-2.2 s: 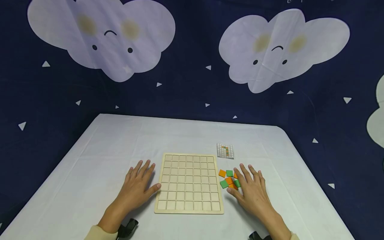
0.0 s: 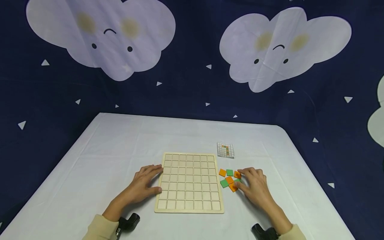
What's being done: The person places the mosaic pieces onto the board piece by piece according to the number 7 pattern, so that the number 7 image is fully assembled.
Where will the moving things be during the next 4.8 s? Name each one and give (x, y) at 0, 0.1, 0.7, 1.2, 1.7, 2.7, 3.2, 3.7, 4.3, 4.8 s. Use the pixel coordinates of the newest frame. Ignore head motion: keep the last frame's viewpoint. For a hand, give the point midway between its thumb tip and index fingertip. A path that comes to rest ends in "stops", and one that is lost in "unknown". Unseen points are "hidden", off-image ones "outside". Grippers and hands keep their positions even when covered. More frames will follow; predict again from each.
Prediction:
orange square mosaic tile: (238, 175) (238, 175) (238, 175) (238, 175) (238, 174) (238, 174) (237, 174) (231, 172) (220, 172) (207, 170)
right hand: (238, 178) (238, 177) (237, 175) (236, 174) (238, 175) (239, 175) (239, 175) (233, 174) (222, 173) (208, 171)

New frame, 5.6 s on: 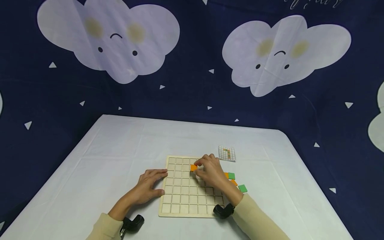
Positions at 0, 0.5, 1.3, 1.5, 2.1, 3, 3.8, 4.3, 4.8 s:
orange square mosaic tile: (194, 168) (190, 167) (187, 165) stops
right hand: (195, 169) (191, 167) (187, 166) (187, 167) (186, 168) (190, 166) (207, 167) (218, 170) (228, 176)

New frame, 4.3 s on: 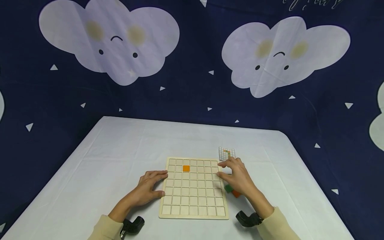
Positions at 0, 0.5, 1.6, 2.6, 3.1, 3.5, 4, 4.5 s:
green square mosaic tile: (243, 190) (243, 190) (243, 190) (243, 190) (243, 191) (244, 192) (244, 190) (233, 185)
right hand: (218, 171) (228, 177) (242, 189) (244, 190) (245, 192) (246, 193) (246, 192) (236, 187)

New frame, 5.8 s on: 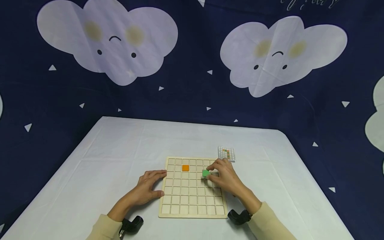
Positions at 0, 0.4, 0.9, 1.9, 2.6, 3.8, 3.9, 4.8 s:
green square mosaic tile: (206, 173) (200, 171) (196, 169) (193, 168) stops
right hand: (208, 175) (201, 172) (197, 169) (195, 168) (194, 168) (197, 167) (198, 167) (215, 173)

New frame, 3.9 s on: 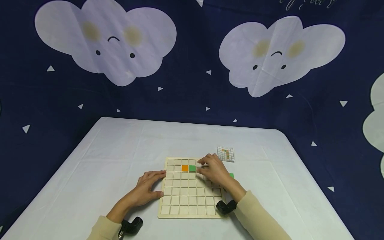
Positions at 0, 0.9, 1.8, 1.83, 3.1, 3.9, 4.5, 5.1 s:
right hand: (198, 167) (215, 173) (228, 185) (228, 185) (236, 193) (237, 194) (238, 194) (234, 190)

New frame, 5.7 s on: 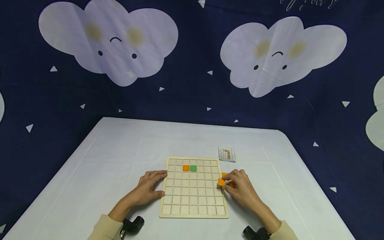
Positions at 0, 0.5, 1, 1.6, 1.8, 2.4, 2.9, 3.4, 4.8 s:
orange square mosaic tile: (221, 183) (215, 178) (210, 174) (206, 170) (205, 169) (202, 168) stops
right hand: (224, 184) (216, 179) (211, 175) (207, 171) (206, 170) (204, 169) stops

